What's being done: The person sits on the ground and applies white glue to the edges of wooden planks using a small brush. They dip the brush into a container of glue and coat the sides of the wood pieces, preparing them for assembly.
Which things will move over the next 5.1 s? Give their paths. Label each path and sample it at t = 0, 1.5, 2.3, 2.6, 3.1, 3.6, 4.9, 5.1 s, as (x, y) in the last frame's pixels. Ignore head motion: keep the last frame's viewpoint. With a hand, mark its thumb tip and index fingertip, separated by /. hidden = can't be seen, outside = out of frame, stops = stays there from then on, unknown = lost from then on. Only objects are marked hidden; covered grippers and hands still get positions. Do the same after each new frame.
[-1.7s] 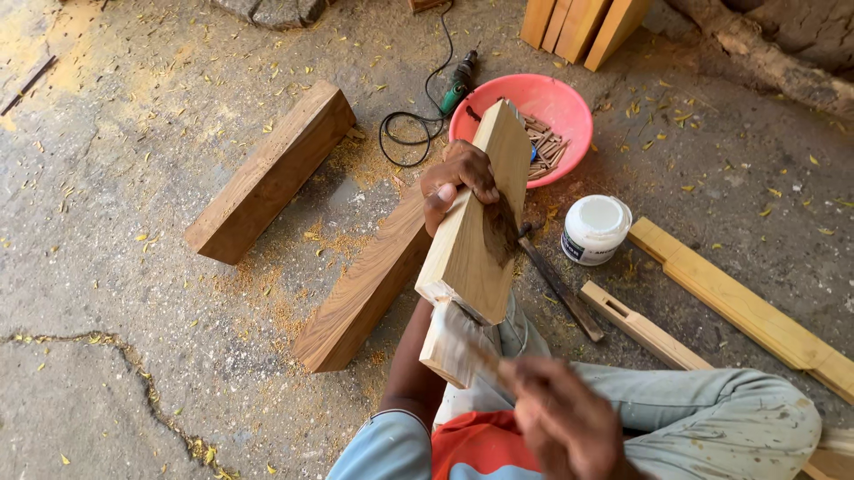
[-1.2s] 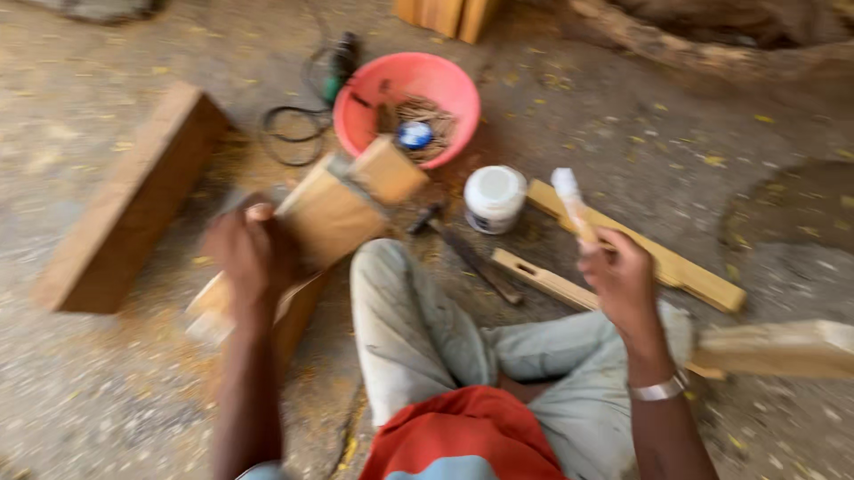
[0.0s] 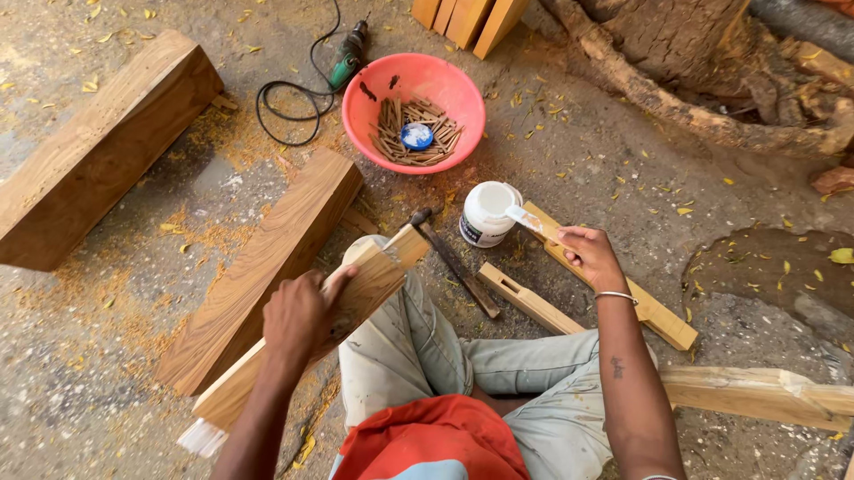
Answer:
flat wooden glue spreader stick: (542, 228) (467, 229) (478, 238) (448, 242) (674, 287) (665, 345) (660, 342) (659, 341)
brown dark-grained plank with tenons: (314, 331) (334, 326) (339, 320) (357, 321) (430, 184) (543, 222) (549, 250) (541, 250)
left hand: (353, 275)/(319, 310) (364, 266)/(342, 298) (370, 265)/(350, 294) (380, 262)/(356, 289) (345, 196)/(330, 175) (469, 213)/(471, 184) (485, 237)/(487, 218) (477, 241)/(456, 217)
right hand: (557, 237)/(552, 233) (487, 260)/(470, 242) (500, 277)/(482, 254) (489, 275)/(468, 253) (680, 326)/(664, 299) (667, 372)/(653, 358) (664, 367)/(648, 353) (662, 368)/(646, 354)

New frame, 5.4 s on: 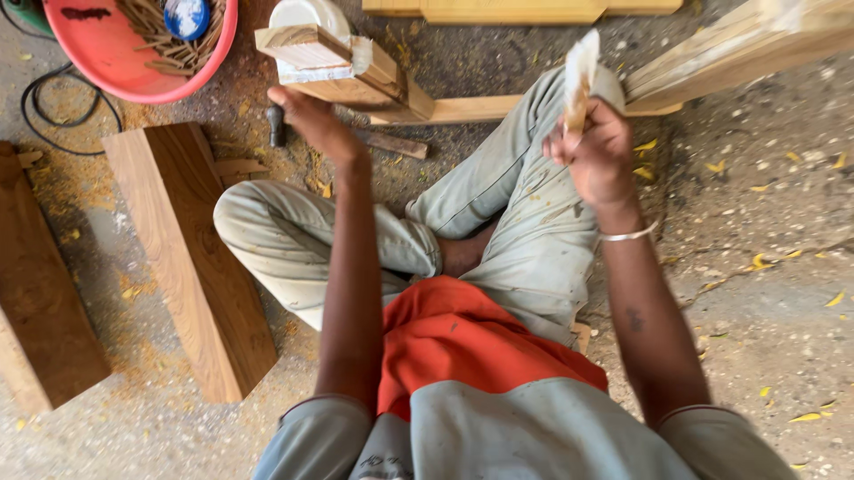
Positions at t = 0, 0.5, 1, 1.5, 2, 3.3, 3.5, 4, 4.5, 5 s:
flat wooden glue spreader stick: (578, 89) outside (842, 30) (825, 101) hidden hidden outside (308, 6) (307, 12) (171, 103)
pale plank with tenons: (737, 51) (737, 51) (737, 51) (719, 78) (794, 38) (101, 302) (96, 307) (102, 325) (120, 311) (118, 296)
left hand: (290, 102)/(292, 75) (332, 157)/(340, 168) (339, 164)/(345, 170) (352, 168)/(356, 175) (467, 255)/(416, 144) (61, 351)/(68, 319) (56, 357)/(66, 324) (58, 370)/(68, 337) (76, 358)/(89, 329) (36, 354)/(62, 313)
right hand: (567, 137)/(566, 126) (786, 102)/outside (730, 27)/outside (735, 65)/outside outside outside outside outside outside (227, 145)/(218, 112)

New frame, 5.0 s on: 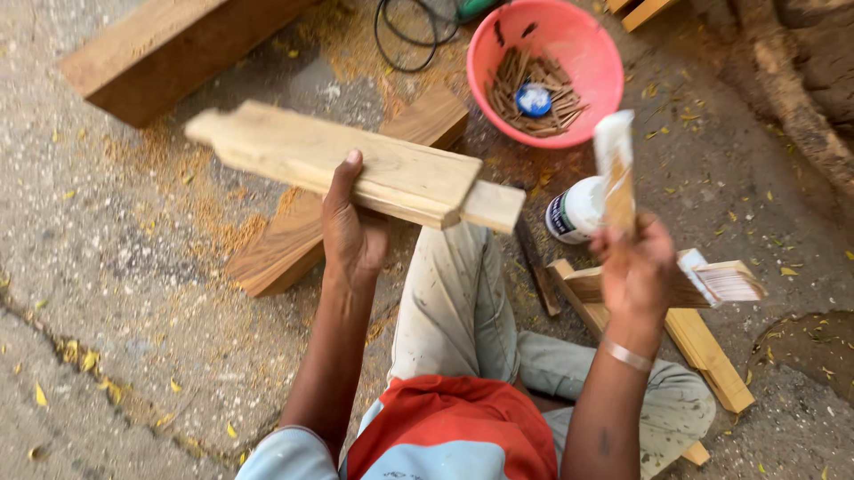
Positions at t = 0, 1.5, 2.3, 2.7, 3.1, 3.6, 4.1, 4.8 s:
flat wooden glue spreader stick: (617, 180) (548, 237) (591, 301) (564, 261) (555, 268) (617, 275) (617, 271) (780, 268)
pale plank with tenons: (354, 165) (409, 171) (393, 178) (428, 182) (414, 185) (401, 191) (405, 196) (379, 176)
left hand: (354, 159)/(360, 145) (395, 165)/(416, 141) (345, 137)/(396, 118) (379, 132)/(432, 125) (376, 134)/(427, 124) (364, 145)/(412, 129) (376, 141)/(430, 133) (345, 138)/(396, 105)
right hand: (617, 229)/(622, 208) (566, 279)/(570, 246) (610, 307)/(605, 304) (579, 286)/(554, 279) (573, 294)/(542, 288) (640, 291)/(632, 276) (666, 292)/(648, 283) (757, 327)/(782, 302)

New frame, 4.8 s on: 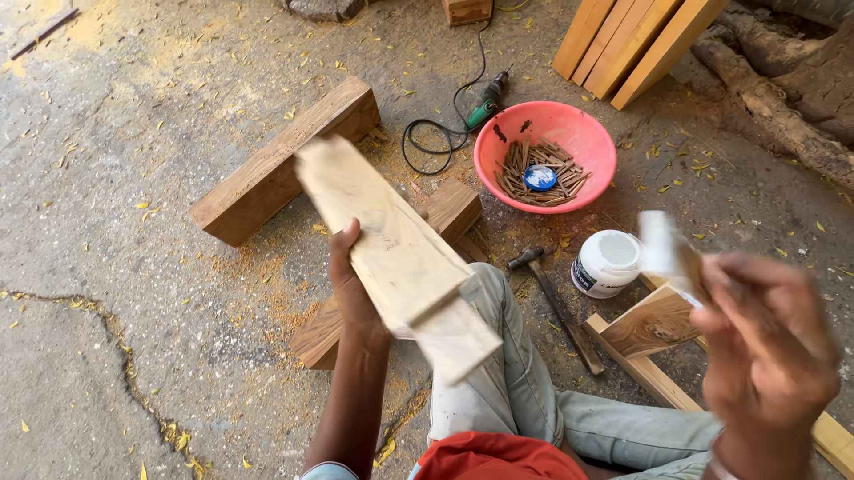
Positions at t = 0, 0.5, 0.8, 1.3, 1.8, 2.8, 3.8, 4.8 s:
flat wooden glue spreader stick: (681, 263) (511, 313) (507, 294) (509, 302) (598, 320) (490, 358) (477, 354) (467, 367)
pale plank with tenons: (390, 251) (289, 238) (295, 248) (328, 245) (323, 206) (448, 241) (459, 234) (426, 249)
left hand: (352, 224)/(393, 200) (344, 239)/(288, 182) (347, 253)/(291, 192) (355, 257)/(308, 195) (330, 209)/(347, 163) (438, 217)/(456, 209) (455, 216)/(475, 221) (396, 215)/(466, 212)
right hand: (684, 315)/(688, 289) (521, 359)/(512, 310) (507, 354)/(507, 307) (519, 355)/(511, 303) (599, 378)/(597, 335) (548, 387)/(520, 359) (526, 382)/(498, 356) (505, 399)/(487, 369)

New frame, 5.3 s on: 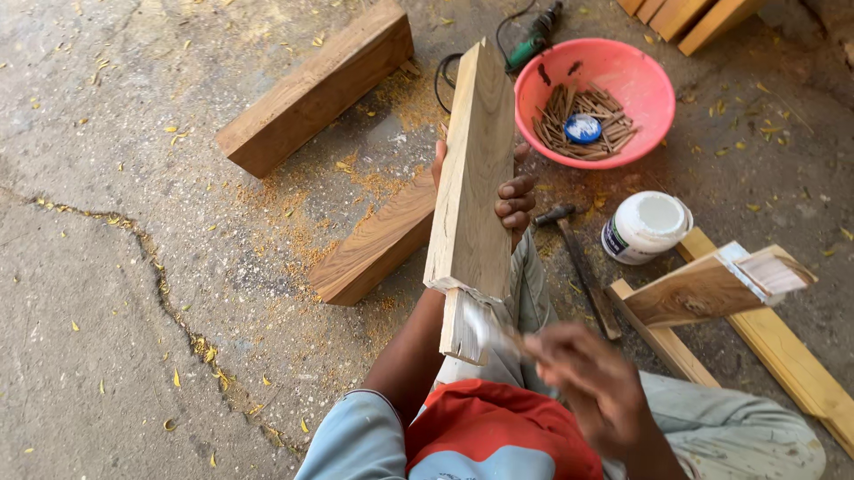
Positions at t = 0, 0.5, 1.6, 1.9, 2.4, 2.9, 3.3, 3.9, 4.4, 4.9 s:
flat wooden glue spreader stick: (507, 337) (511, 336) (630, 245) (587, 239) (604, 239) (619, 279) (588, 277) (552, 306) (655, 285) (627, 276)
pale plank with tenons: (474, 193) (478, 191) (447, 165) (446, 164) (452, 168) (484, 183) (484, 192) (484, 200) (466, 206) (474, 219)
left hand: (430, 151)/(523, 150) (437, 146)/(528, 152) (474, 178)/(455, 134) (473, 177)/(455, 134) (454, 165)/(448, 139) (483, 212)/(453, 147) (483, 219)/(453, 152) (480, 217)/(442, 150) (470, 221)/(435, 152) (477, 237)/(441, 171)
right hand: (541, 374)/(529, 352) (549, 384)/(540, 368) (625, 308)/(644, 259) (575, 312)/(598, 268) (592, 316)/(609, 273) (647, 320)/(652, 289) (626, 314)/(615, 283) (600, 330)/(592, 300) (675, 328)/(671, 294) (657, 328)/(653, 285)

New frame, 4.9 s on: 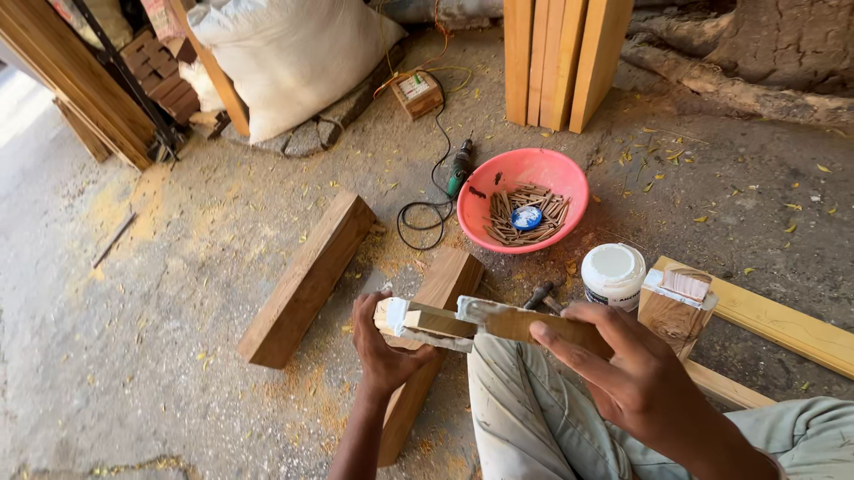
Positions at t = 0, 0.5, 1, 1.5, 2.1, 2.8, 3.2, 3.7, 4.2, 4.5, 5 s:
flat wooden glue spreader stick: (531, 325) (540, 302) (541, 340) (544, 386) (528, 386) (501, 365) (516, 395) (464, 394) (582, 355) (584, 303) hidden
pale plank with tenons: (424, 321) (427, 317) (424, 318) (424, 346) (430, 345) (429, 346) (416, 324) (434, 321) (410, 337) (395, 352) (404, 378)
left hand: (435, 335)/(382, 293) (436, 334)/(384, 291) (438, 331)/(385, 286) (432, 326)/(397, 300) (439, 328)/(404, 294) (442, 335)/(406, 296) (401, 286)/(385, 275) (458, 310)/(408, 285) (434, 322)/(395, 293) (423, 353)/(376, 320) (400, 359)/(394, 338)
right hand: (582, 360)/(544, 326) (583, 351)/(552, 316) (569, 370)/(547, 342) (576, 422)/(562, 401) (569, 421)/(546, 395) (550, 404)/(517, 365) (551, 451)/(529, 394) (494, 456)/(479, 413) (612, 407)/(601, 390) (595, 328)/(591, 302) (623, 252)/(627, 258)

